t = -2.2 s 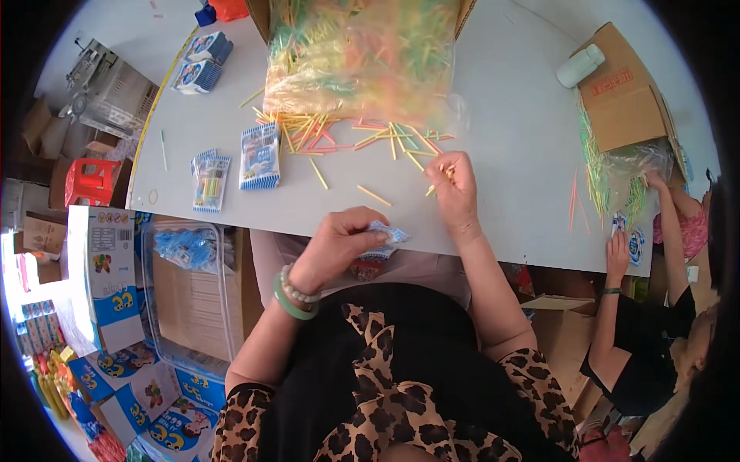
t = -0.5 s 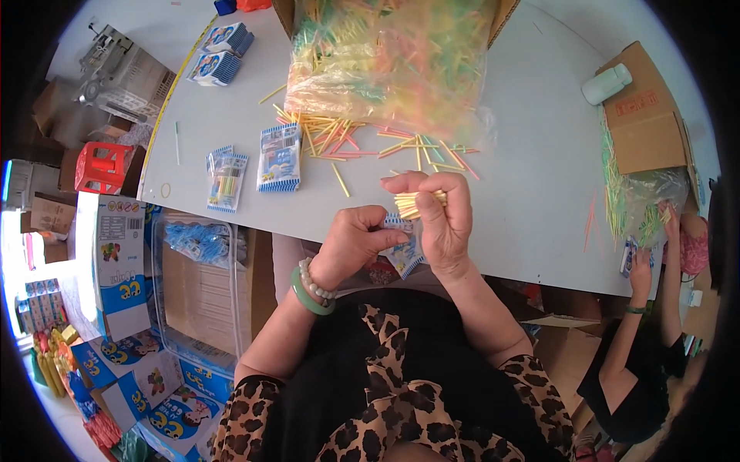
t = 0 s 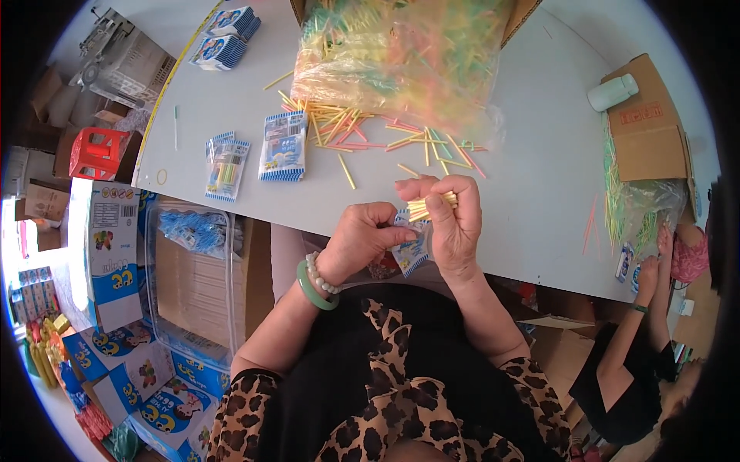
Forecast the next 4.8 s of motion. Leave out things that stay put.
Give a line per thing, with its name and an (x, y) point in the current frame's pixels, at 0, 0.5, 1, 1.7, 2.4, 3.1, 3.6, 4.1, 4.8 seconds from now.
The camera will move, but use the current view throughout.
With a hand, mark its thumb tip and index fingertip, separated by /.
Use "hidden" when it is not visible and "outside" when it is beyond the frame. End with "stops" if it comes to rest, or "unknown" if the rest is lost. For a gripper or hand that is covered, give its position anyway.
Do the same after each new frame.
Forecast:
blue and white candy packet: (410, 244) (407, 249) (405, 241) (389, 174) (373, 198) (225, 152) (227, 159) stops
bunch of yellow candy sticks: (430, 207) (431, 215) (423, 212) (392, 168) hidden hidden hidden hidden hidden
left hand: (411, 234)/(395, 239) (413, 239)/(401, 240) (408, 233)/(386, 232) (377, 165)/(391, 162) (361, 189)/(367, 188) (239, 139)/(228, 130) (345, 174)/(340, 166) (354, 166)/(341, 135) (346, 162)/(338, 152)
right hand: (436, 193)/(435, 189) (436, 204)/(435, 201) (424, 200)/(419, 206) (411, 183)/(409, 157) (381, 206)/(382, 204) (354, 158)/(351, 119) (358, 112)/(357, 105) (395, 133)/(393, 119) (334, 176)/(335, 165)

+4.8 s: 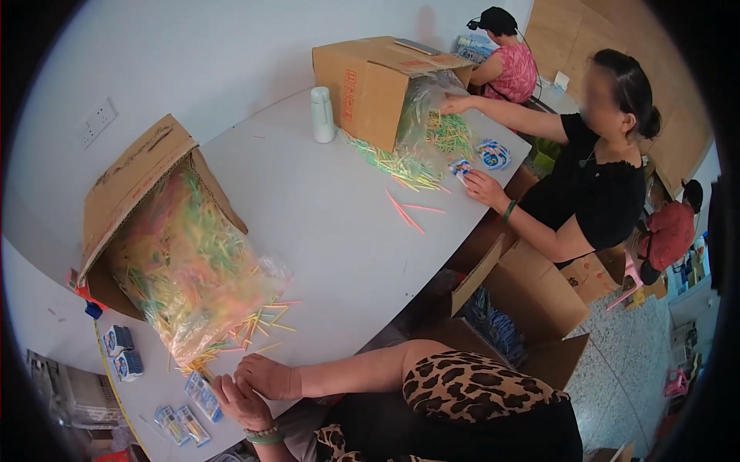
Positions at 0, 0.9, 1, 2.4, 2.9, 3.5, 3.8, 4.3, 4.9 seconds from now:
blue and white candy packet: (202, 396) (202, 396) (202, 396) (202, 396) (202, 396) (201, 392) (200, 394) (180, 396) (247, 373)
bunch of pink and yellow candy sticks: hidden (235, 371) (236, 371) (242, 369) (269, 361) (282, 356) stops
left hand: (234, 379)/(227, 378) (217, 368)/(230, 376) (220, 368)/(232, 375) (245, 370)/(241, 356) (281, 381)/(277, 378) (206, 390)/(195, 401) (201, 394)/(187, 397) (185, 401)/(181, 397) (258, 374)/(259, 384)
right hand: (245, 387)/(239, 381) (254, 362)/(240, 348) (253, 360)/(238, 345) (238, 377)/(224, 361) (267, 365)/(255, 360) (279, 364)/(276, 362) (300, 377)/(292, 375) (287, 386)/(283, 384) (276, 363)/(272, 358)

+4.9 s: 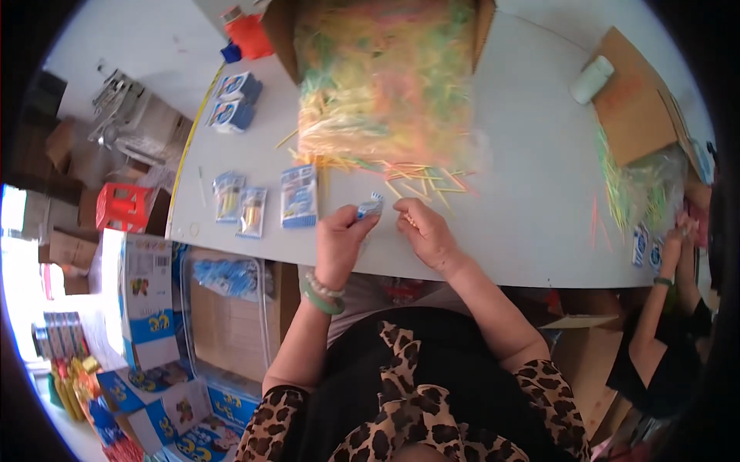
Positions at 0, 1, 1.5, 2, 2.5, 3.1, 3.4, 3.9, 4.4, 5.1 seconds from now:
blue and white candy packet: (367, 211) (394, 247) (392, 246) (391, 241) (373, 230) (393, 248) (398, 252) (389, 236) (387, 233) (379, 241)
bunch of pink and yellow candy sticks: (410, 219) (410, 214) (417, 222) (418, 218) (410, 218) (399, 220) (404, 228) (413, 226) (386, 242) hidden
left hand: (371, 221)/(363, 230) (403, 253)/(390, 256) (401, 252)/(391, 254) (391, 245)/(383, 248) (365, 239)/(359, 243) (389, 257)/(380, 260) (395, 256)/(387, 260) (389, 239)/(392, 241) (375, 232)/(380, 227) (373, 239)/(380, 238)
right hand: (398, 226)/(401, 218) (409, 202)/(408, 201) (422, 208)/(419, 207) (424, 197)/(420, 198) (402, 229)/(403, 224) (401, 202)/(400, 200) (403, 214)/(404, 216) (399, 220)/(392, 220) (405, 235)/(397, 223) (390, 240)/(388, 239)

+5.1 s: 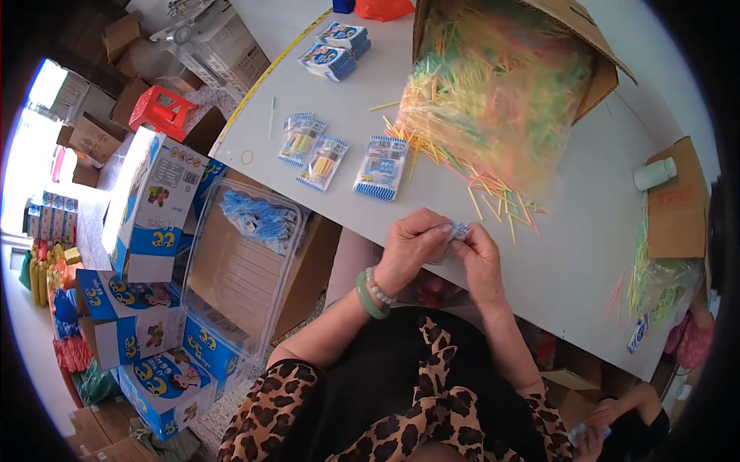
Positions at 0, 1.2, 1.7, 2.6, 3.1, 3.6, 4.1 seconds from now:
blue and white candy packet: (451, 238) (319, 174) stops
left hand: (446, 234)/(451, 235) (419, 218)/(419, 217) (425, 214)/(428, 209) (451, 180)/(449, 168) (450, 202)/(450, 181) (450, 200)/(449, 177) (435, 209)/(437, 194)
right hand: (455, 241)/(454, 239) (441, 144)/(443, 136) (441, 153)/(443, 148) (441, 188)/(445, 182) (468, 200)/(467, 196) (442, 202)/(443, 192) (464, 205)/(469, 189)

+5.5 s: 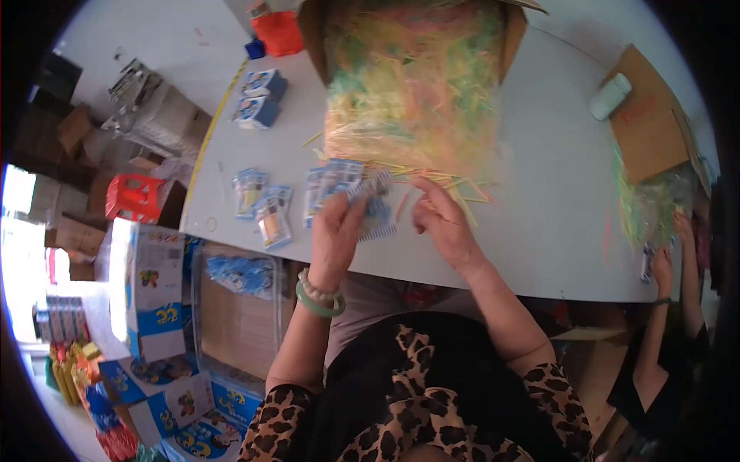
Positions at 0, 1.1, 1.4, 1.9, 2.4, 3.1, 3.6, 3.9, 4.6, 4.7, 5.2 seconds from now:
blue and white candy packet: (372, 208) (396, 243) (413, 251) (416, 245) (421, 254) (421, 259) (421, 258) (423, 253) (409, 246) (411, 239) (367, 247)
bunch of pink and yellow candy sticks: (425, 204) (427, 213) (427, 216) (427, 217) (426, 217) (438, 231) (433, 235) (429, 235) (420, 234) hidden hidden
left hand: (351, 205)/(354, 203) (389, 238)/(386, 242) (404, 245)/(400, 245) (403, 243)/(405, 243) (415, 247)/(413, 249) (412, 252)/(413, 255) (412, 249)/(414, 252) (422, 248)/(423, 245) (402, 233)/(416, 223) (402, 236)/(417, 222) (363, 240)/(365, 238)
right hand: (409, 217)/(405, 200) (423, 230)/(422, 219) (438, 188)/(431, 190) (449, 217)/(451, 216) (430, 210)/(432, 204) (446, 213)/(444, 219) (435, 223)/(433, 228) (427, 225)/(426, 228) (426, 243)/(420, 229) (424, 247)/(421, 239) (372, 253)/(370, 246)

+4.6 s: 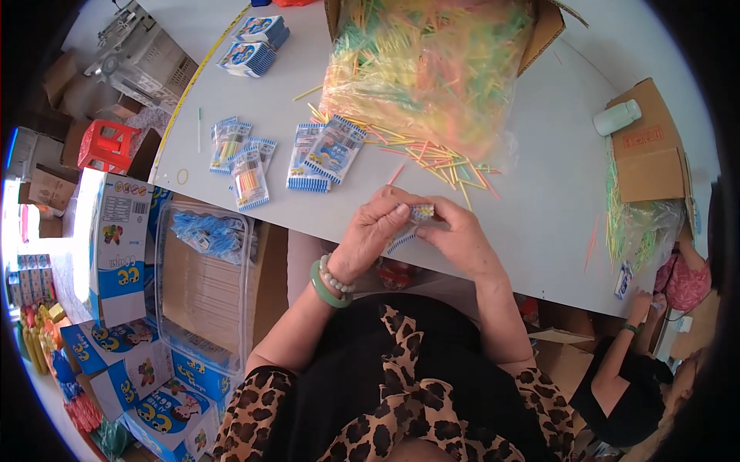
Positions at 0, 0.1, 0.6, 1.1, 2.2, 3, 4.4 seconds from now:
blue and white candy packet: (410, 223) (414, 216) (365, 218) (248, 170) (253, 156) stops
blue and white candy packet: (335, 148) (335, 148) (335, 148) (335, 148) (345, 143) (324, 134) (392, 177)
left hand: (406, 209)/(421, 200) (406, 211)/(422, 200) (363, 210)/(364, 208) (262, 175)/(253, 173) (340, 150)/(323, 136) (315, 129)/(311, 133) (388, 174)/(392, 165)
right hand: (425, 223)/(421, 207) (421, 226)/(420, 217) (366, 225)/(365, 216) (341, 240)/(342, 238) (393, 141)/(395, 121) (406, 119)/(400, 107) (417, 184)/(422, 168)

